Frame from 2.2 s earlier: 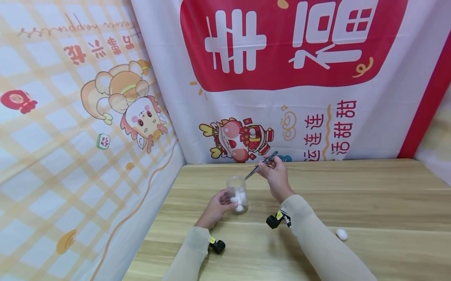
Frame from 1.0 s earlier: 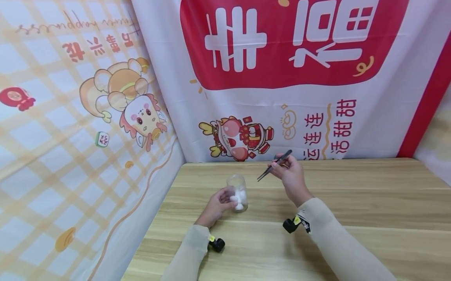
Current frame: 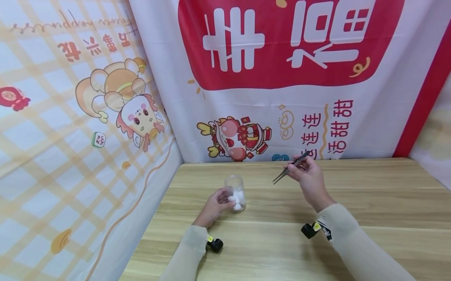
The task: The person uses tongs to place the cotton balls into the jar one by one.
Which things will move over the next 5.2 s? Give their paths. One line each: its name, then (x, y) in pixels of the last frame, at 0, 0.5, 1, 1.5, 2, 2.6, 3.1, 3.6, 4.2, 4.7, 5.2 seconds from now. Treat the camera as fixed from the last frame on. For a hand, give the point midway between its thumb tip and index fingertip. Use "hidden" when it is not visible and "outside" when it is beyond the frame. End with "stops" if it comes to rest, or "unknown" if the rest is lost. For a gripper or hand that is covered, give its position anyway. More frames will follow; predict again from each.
metal tweezers: (291, 167) (303, 170) (314, 174) (324, 178) (335, 183) (338, 192) (342, 198) (346, 203) (345, 209) (342, 210) (346, 204)
right hand: (287, 160) (298, 164) (308, 168) (319, 173) (330, 176) (332, 184) (334, 192) (337, 197) (337, 203) (332, 206) (337, 196)

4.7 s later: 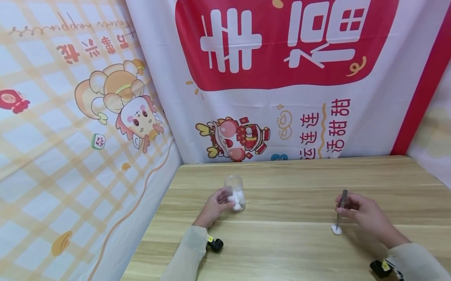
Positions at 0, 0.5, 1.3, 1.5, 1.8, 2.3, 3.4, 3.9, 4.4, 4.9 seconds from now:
metal tweezers: (341, 208) (344, 202) (345, 190) (345, 187) (345, 183) (342, 179) (339, 165) (333, 160) (326, 156) (317, 154)
white cotton ball: (336, 229) (334, 224) (331, 213) (332, 210) (330, 206) (326, 201) (319, 186) (312, 180) (306, 175) (296, 173)
right hand: (331, 204) (335, 195) (336, 184) (337, 181) (337, 178) (334, 173) (332, 160) (326, 155) (319, 151) (310, 149)

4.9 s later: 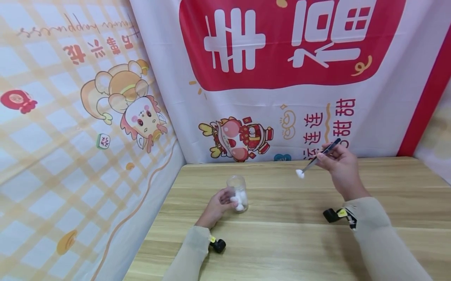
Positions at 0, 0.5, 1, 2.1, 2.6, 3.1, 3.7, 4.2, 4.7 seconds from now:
metal tweezers: (321, 155) (315, 153) (306, 153) (288, 155) (281, 155) (275, 156) (266, 157) (260, 160) (258, 161)
white cotton ball: (300, 173) (294, 171) (285, 170) (269, 172) (262, 171) (256, 172) (249, 172) (243, 176) (242, 177)
right hand: (314, 150) (309, 148) (300, 147) (283, 150) (277, 150) (270, 151) (263, 151) (257, 155) (255, 156)

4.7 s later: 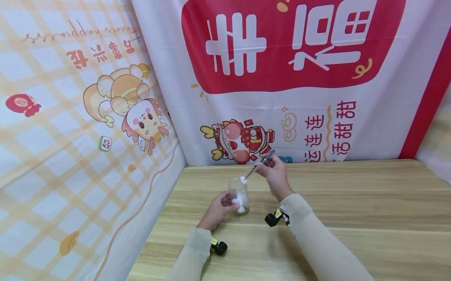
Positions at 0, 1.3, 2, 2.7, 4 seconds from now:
metal tweezers: (259, 164) (258, 168) (259, 167) (268, 167) (290, 177)
right hand: (256, 159) (255, 162) (257, 161) (264, 162) (283, 170)

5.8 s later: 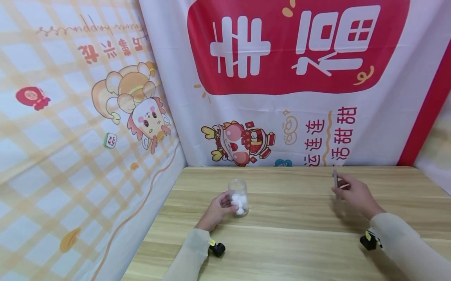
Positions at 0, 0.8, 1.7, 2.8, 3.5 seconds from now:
metal tweezers: (336, 186) (341, 190) (345, 196) (345, 199) (347, 199)
right hand: (328, 180) (335, 191) (343, 200) stops

